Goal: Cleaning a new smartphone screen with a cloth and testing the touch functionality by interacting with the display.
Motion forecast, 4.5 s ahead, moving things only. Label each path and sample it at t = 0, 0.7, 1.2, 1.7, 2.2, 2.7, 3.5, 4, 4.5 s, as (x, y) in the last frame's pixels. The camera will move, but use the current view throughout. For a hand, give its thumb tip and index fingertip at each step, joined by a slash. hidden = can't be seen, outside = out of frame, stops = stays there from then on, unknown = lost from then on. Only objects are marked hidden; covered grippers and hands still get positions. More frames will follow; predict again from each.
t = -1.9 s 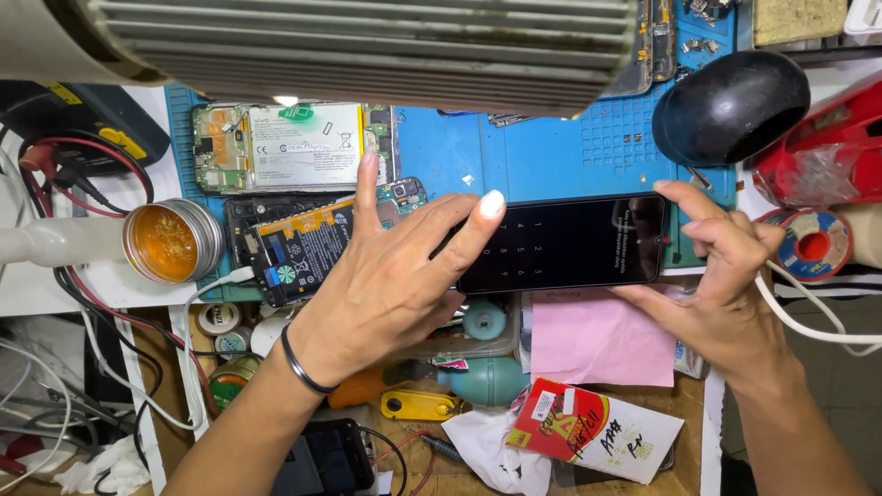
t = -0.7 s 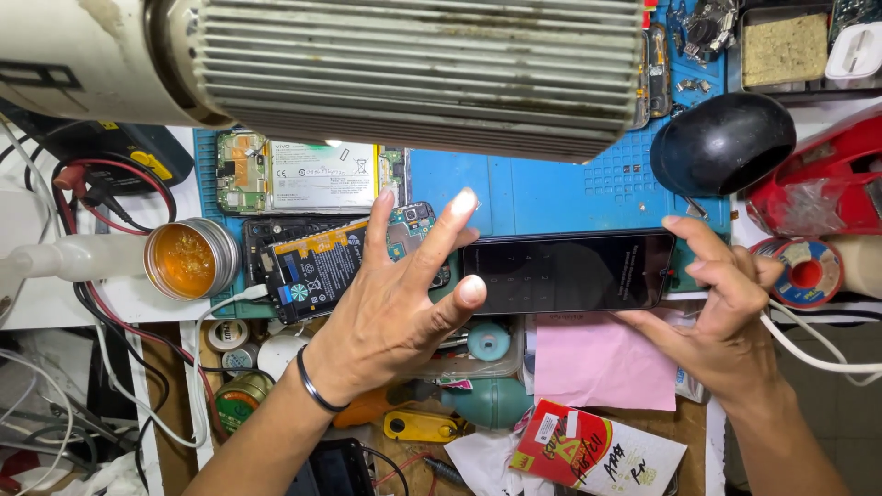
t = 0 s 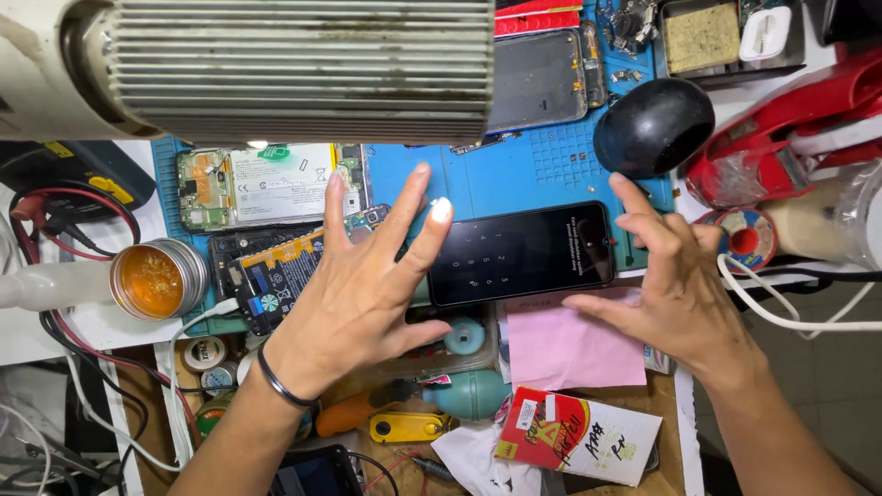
black smartphone: (520, 254) (541, 259) (532, 275) (537, 363) (502, 394) (507, 399) (508, 401) (513, 392) (519, 400)
left hand: (446, 332)/(447, 211) (467, 302)/(509, 191) (474, 343)/(473, 241) (528, 440)/(460, 330) (510, 329)/(516, 276) (516, 323)/(517, 279) (521, 313)/(512, 277) (528, 313)/(522, 274) (547, 322)/(545, 287)
right hand: (568, 311)/(621, 227) (541, 402)/(526, 373) (545, 336)/(519, 300) (595, 358)/(510, 339) (545, 376)/(472, 368) (548, 383)/(476, 371) (548, 378)/(467, 382) (553, 371)/(476, 372) (557, 359)/(476, 379)

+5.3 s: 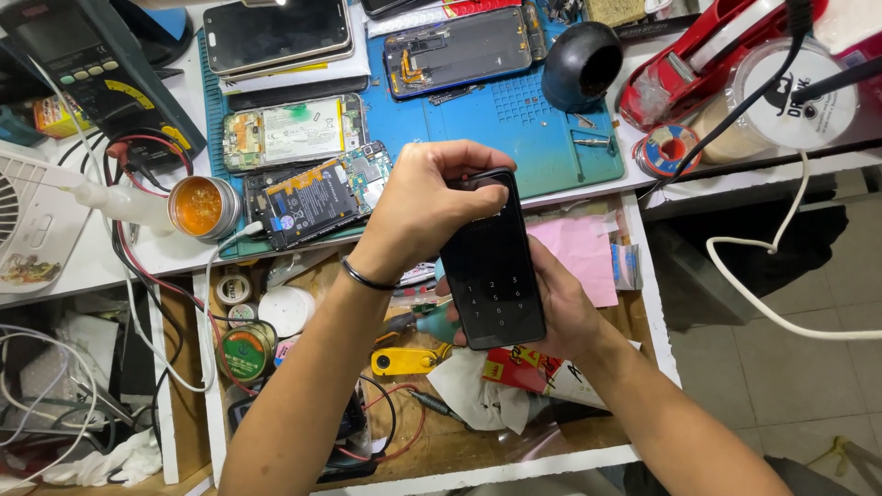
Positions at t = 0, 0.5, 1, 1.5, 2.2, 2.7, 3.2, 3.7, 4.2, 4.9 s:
black smartphone: (492, 260) (495, 256) (492, 259) (490, 264) (507, 241) (513, 235) (513, 229) stops
left hand: (497, 197)/(512, 167) (492, 191)/(511, 162) (498, 189)/(507, 163) (506, 184)/(504, 170) (407, 175)/(447, 148) (450, 241)/(472, 194) (495, 309)/(467, 194) (500, 317)/(467, 191) (479, 321)/(471, 189) (477, 316)/(473, 193)
right hand: (527, 238)/(453, 254) (526, 230)/(450, 253) (527, 234)/(453, 254) (521, 237)/(453, 259) (559, 217)/(466, 237) (561, 217)/(489, 219) (562, 215)/(491, 208) (564, 210)/(492, 205) (562, 214)/(491, 211) (567, 213)/(487, 215)

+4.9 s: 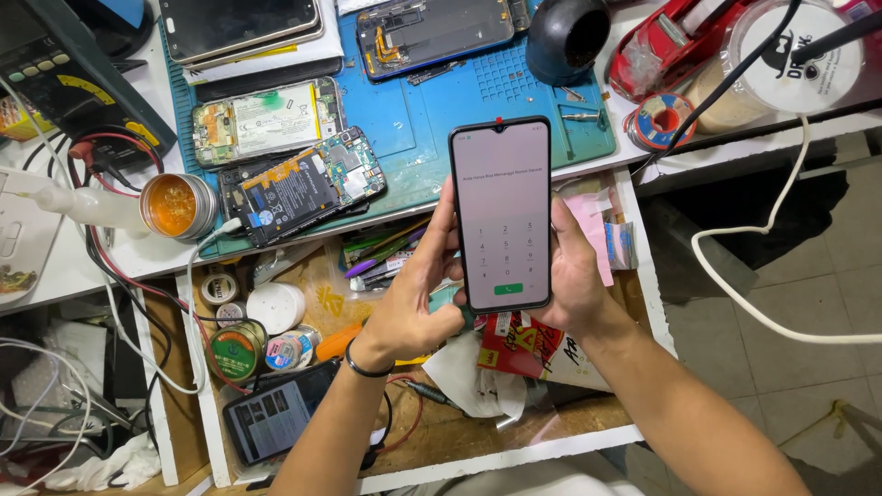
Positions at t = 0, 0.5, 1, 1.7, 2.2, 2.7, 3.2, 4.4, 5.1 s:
black smartphone: (503, 215) (500, 216) (503, 217) (504, 222) (503, 224) (501, 224) (501, 227) (480, 266) (489, 240)
left hand: (465, 309)/(454, 179) (457, 308)/(453, 179) (462, 314)/(454, 185) (455, 323)/(458, 184) (455, 324)/(458, 187) (452, 325)/(455, 188) (457, 314)/(452, 195) (479, 146)/(488, 142) (439, 197)/(431, 148)
right hand: (555, 196)/(470, 203) (556, 196)/(486, 187) (556, 196)/(475, 200) (556, 201)/(483, 204) (557, 204)/(487, 203) (556, 210)/(485, 204) (565, 209)/(486, 207) (514, 230)/(440, 268) (540, 224)/(450, 238)

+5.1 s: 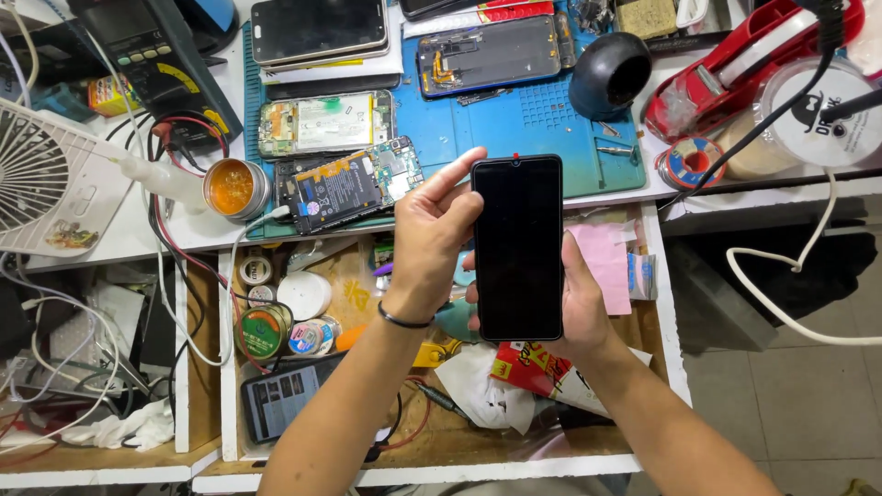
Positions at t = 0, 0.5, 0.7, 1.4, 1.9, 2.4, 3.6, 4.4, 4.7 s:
black smartphone: (518, 248) (520, 244) (516, 246) (515, 245) (513, 246) (662, 193) (589, 221) (541, 258) (538, 260)
small white cleaning cloth: hidden hidden hidden hidden hidden hidden (491, 246) (521, 174) (522, 175)
left hand: (475, 204)/(473, 160) (485, 183)/(485, 150) (481, 190)/(481, 156) (478, 191)/(477, 159) (480, 196)/(474, 160) (534, 308)/(545, 298) (485, 255)/(484, 241) (536, 180)/(546, 152) (539, 174)/(535, 172)
right hand: (569, 237)/(485, 238) (572, 232)/(490, 231) (570, 234)/(489, 234) (564, 237)/(486, 233) (566, 232)/(483, 236) (704, 198)/(616, 177) (648, 198)/(547, 219) (585, 229)/(501, 244) (578, 229)/(491, 255)

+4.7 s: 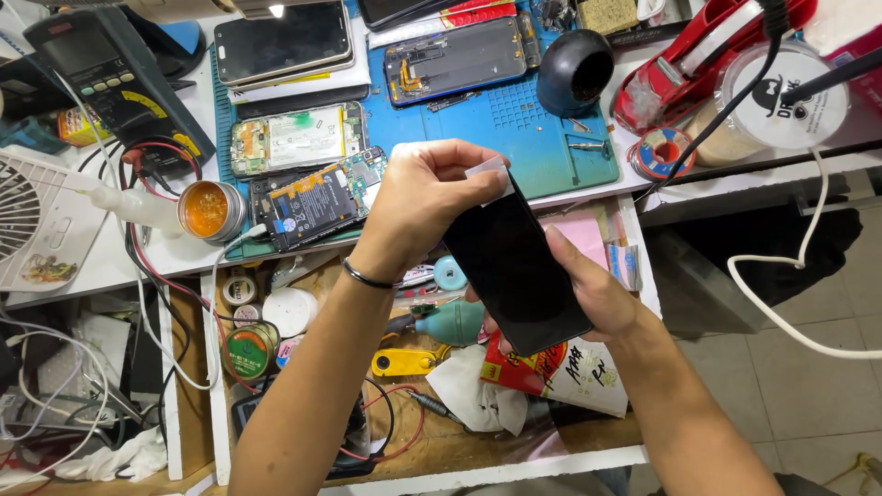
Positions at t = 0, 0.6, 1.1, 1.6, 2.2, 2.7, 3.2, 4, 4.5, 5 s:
small white cleaning cloth: (489, 176) (476, 182) (473, 186) (479, 183) (472, 187) (477, 190) (480, 188) (476, 190) (474, 164) (470, 176)
left hand: (505, 175)/(503, 173) (486, 185)/(501, 172) (483, 189)/(501, 171) (495, 183)/(500, 177) (487, 189)/(496, 176) (492, 196)/(502, 169) (495, 192)/(499, 175) (496, 197)/(494, 173) (472, 159)/(478, 171) (486, 185)/(475, 165)
right hand: (549, 226)/(468, 259) (546, 231)/(468, 260) (546, 230)/(467, 260) (541, 230)/(465, 266) (542, 232)/(464, 267) (545, 229)/(469, 258) (540, 230)/(465, 267) (536, 225)/(461, 269) (541, 230)/(465, 276) (556, 219)/(468, 270)

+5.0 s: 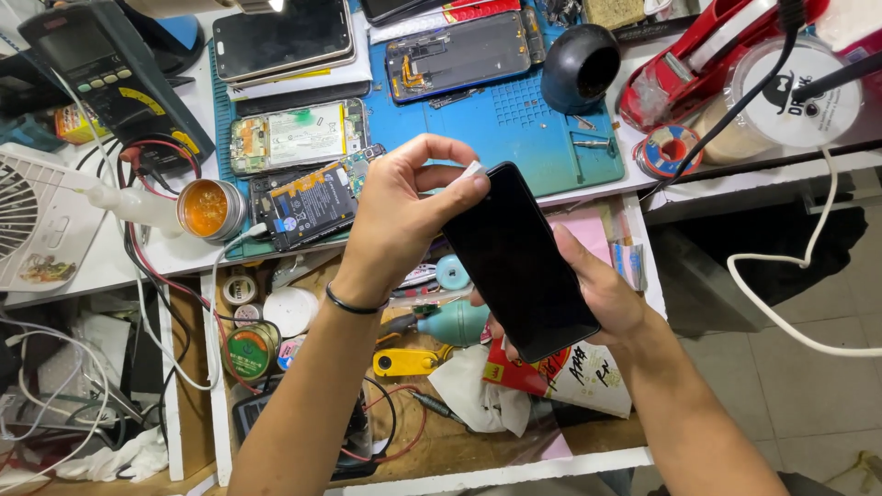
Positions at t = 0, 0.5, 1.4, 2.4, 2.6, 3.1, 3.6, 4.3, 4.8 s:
left hand: (489, 183)/(478, 162) (493, 186)/(491, 175) (490, 192)/(498, 167) (493, 195)/(497, 178) (489, 199)/(492, 179) (496, 192)/(493, 180) (504, 196)/(500, 176) (505, 199)/(502, 181) (421, 133)/(458, 136)
right hand: (561, 218)/(471, 270) (551, 224)/(467, 272) (552, 231)/(473, 272) (545, 233)/(468, 275) (542, 236)/(469, 277) (540, 232)/(464, 270) (544, 228)/(464, 263) (543, 229)/(467, 265) (551, 227)/(470, 266)

